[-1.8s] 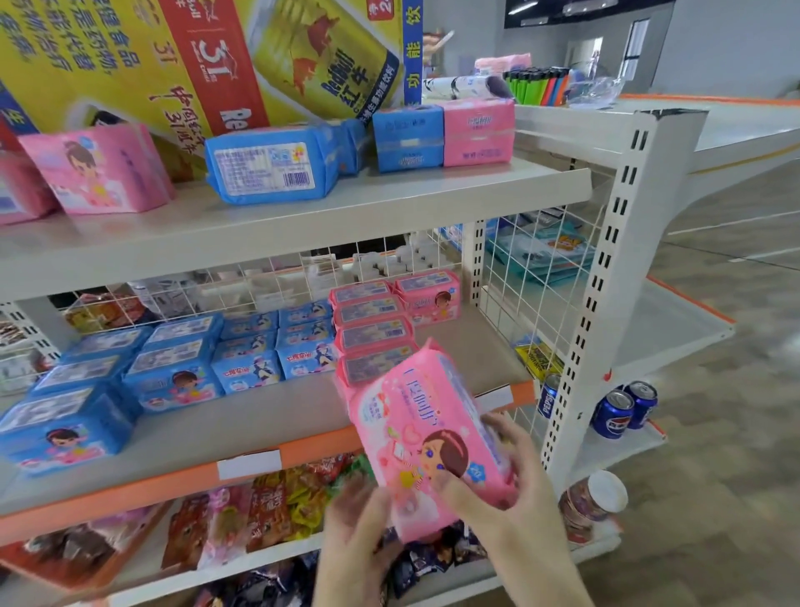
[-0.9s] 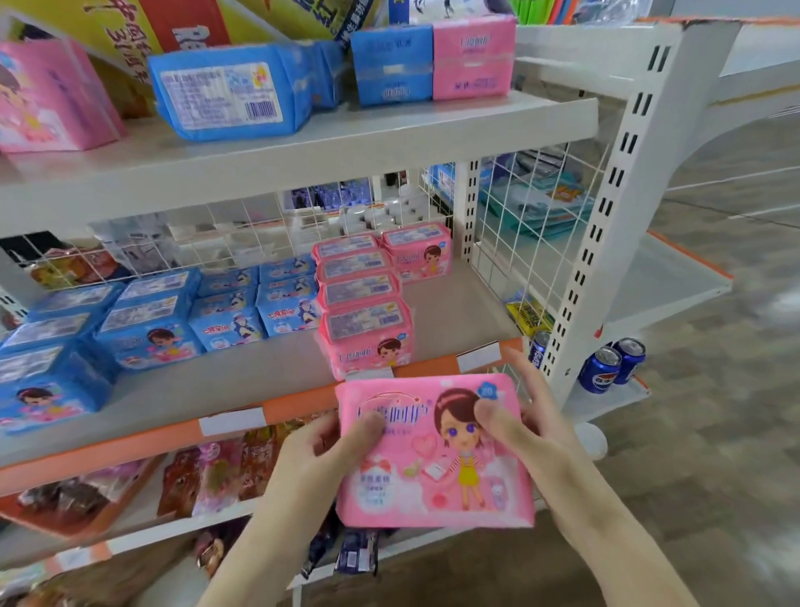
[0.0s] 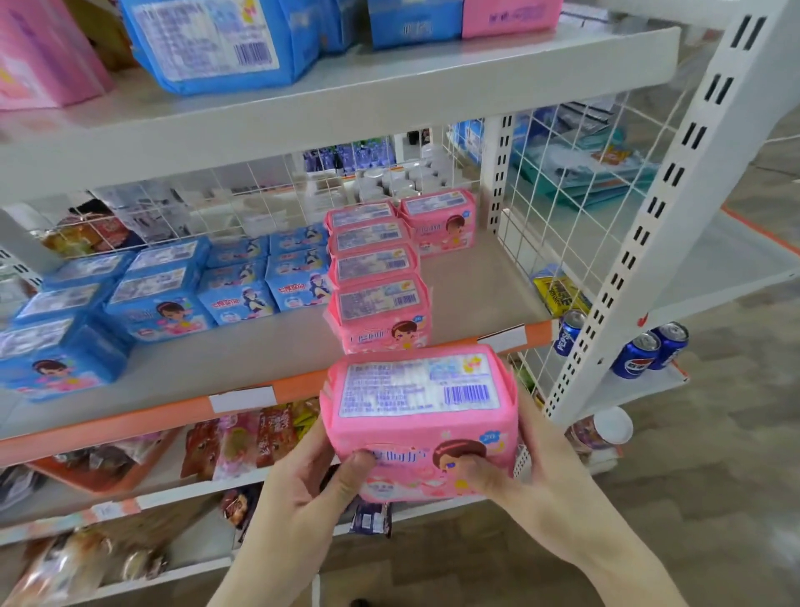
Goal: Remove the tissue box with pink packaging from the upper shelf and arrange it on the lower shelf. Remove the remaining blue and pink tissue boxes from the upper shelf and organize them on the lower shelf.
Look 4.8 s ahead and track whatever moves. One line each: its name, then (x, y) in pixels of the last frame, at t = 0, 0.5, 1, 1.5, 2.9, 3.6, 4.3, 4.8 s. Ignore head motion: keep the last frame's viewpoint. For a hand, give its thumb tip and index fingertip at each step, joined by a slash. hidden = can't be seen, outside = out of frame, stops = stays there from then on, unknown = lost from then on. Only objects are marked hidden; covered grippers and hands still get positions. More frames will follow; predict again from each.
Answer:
pink tissue pack: (420, 423) (393, 391) (406, 360) (490, 245) (451, 233) (450, 240) stops
left hand: (380, 449)/(375, 407) (366, 438)/(349, 369) (371, 394)/(352, 321) (412, 298)/(390, 244) (394, 320)/(379, 281) (299, 345)/(281, 302) (312, 382)/(297, 318) (385, 384)/(349, 287)
right hand: (456, 464)/(465, 368) (399, 423)/(422, 342) (389, 420)/(431, 336) (480, 280)/(512, 229) (422, 260)/(458, 217) (384, 289)/(411, 239) (381, 358)/(414, 293) (467, 344)/(484, 237)

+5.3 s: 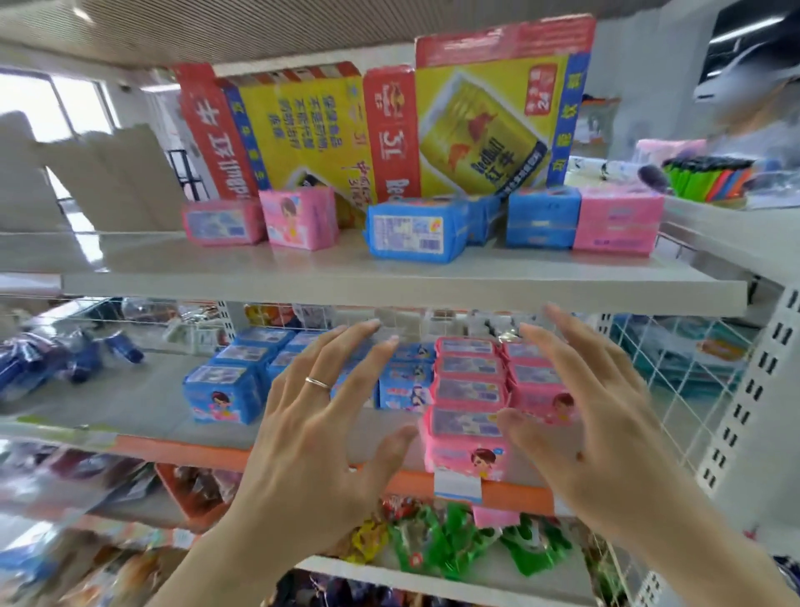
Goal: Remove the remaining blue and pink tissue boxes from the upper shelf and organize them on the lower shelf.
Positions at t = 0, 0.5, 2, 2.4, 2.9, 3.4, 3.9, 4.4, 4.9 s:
blue tissue pack: (416, 230) (416, 230) (341, 436) (291, 551) (245, 532) (193, 498) (231, 461) (265, 457) (268, 463)
left hand: (410, 425)/(393, 339) (343, 268)/(334, 213) (290, 470)/(274, 400) (214, 576)/(216, 513) (169, 568)/(191, 515) (123, 518)/(151, 459) (174, 497)/(166, 426) (193, 465)/(201, 427) (233, 452)/(239, 439)
right hand: (504, 416)/(518, 324) (425, 246)/(449, 194) (373, 447)/(411, 372) (295, 565)/(327, 474) (245, 522)/(281, 461) (183, 496)/(211, 463) (224, 496)/(246, 464) (283, 416)/(282, 413) (284, 445)/(293, 447)

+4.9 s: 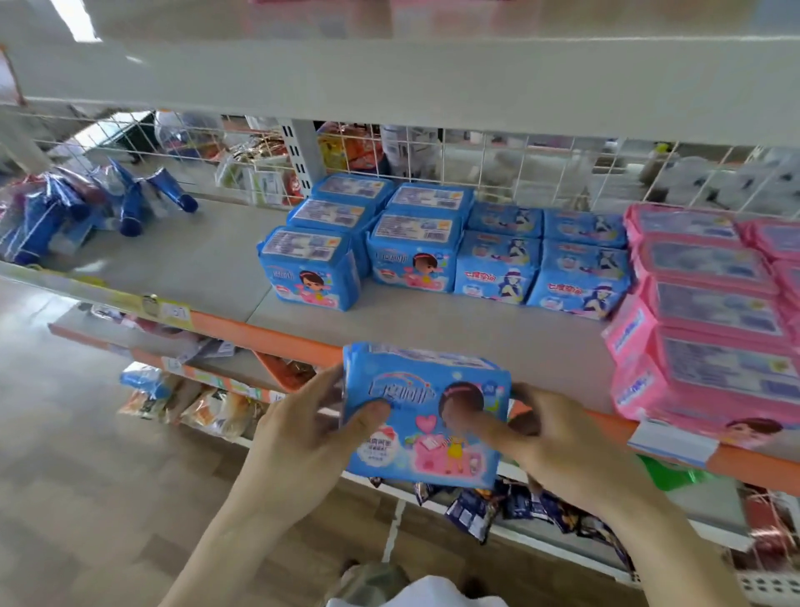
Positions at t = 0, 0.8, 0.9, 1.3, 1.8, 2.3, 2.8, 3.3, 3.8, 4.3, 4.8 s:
blue tissue pack: (425, 415) (419, 296) (415, 289) (406, 280) stops
left hand: (382, 413)/(376, 374) (373, 294)/(363, 280) (369, 288)/(350, 287) (337, 284)/(307, 236) (346, 275)/(329, 246) (345, 289)/(328, 234) (389, 301)/(355, 195) outside outside outside unknown
right hand: (468, 410)/(466, 399) (426, 324)/(443, 304) (428, 318)/(443, 292) (382, 299)/(461, 263) (396, 290)/(456, 263) (377, 283)/(445, 214) (399, 317)/(458, 154) outside outside outside unknown

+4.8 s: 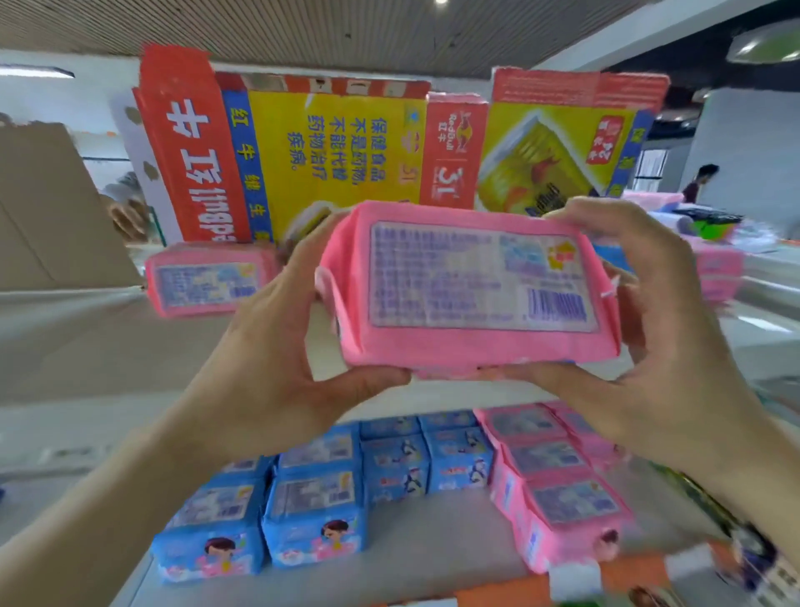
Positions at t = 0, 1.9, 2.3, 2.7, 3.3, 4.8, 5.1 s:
pink tissue pack: (472, 290) outside outside outside (703, 498) (625, 461) (628, 463)
left hand: (413, 372)/(365, 216) outside outside outside/(686, 587) (706, 528)/(671, 463) (575, 565)/(529, 476) (581, 559)/(533, 476)
right hand: (511, 367)/(550, 212) outside outside outside (705, 534)/(729, 491) (614, 496)/(626, 447) (613, 495)/(625, 449)

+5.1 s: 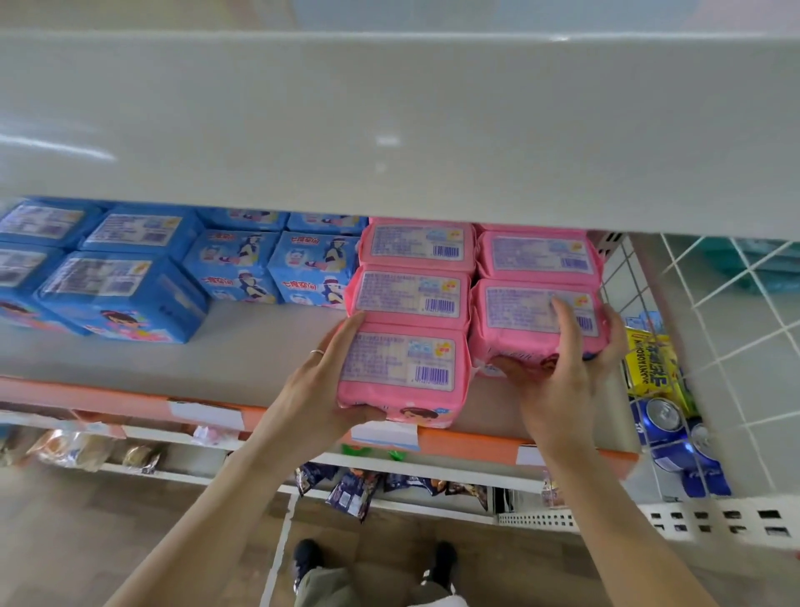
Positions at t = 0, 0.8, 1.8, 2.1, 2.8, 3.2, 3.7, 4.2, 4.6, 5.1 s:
pink tissue pack: (540, 324) (536, 343) stops
left hand: (388, 413)/(364, 311) outside outside outside outside unknown
right hand: (491, 357)/(550, 304) (111, 465)/(186, 358) outside outside outside unknown

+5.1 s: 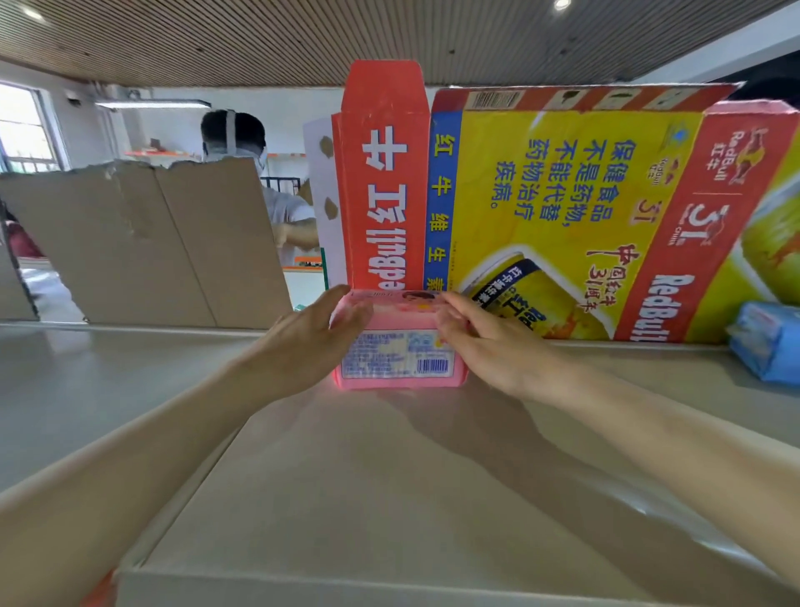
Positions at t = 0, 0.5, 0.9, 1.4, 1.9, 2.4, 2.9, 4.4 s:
pink tissue pack: (400, 340) (421, 309) (657, 299) outside outside outside outside outside
left hand: (367, 299)/(369, 297) (395, 294)/(387, 262) (653, 341)/(626, 294) unknown
right hand: (434, 307)/(435, 284) (466, 287)/(459, 237) (798, 387)/(771, 257) outside outside outside outside unknown

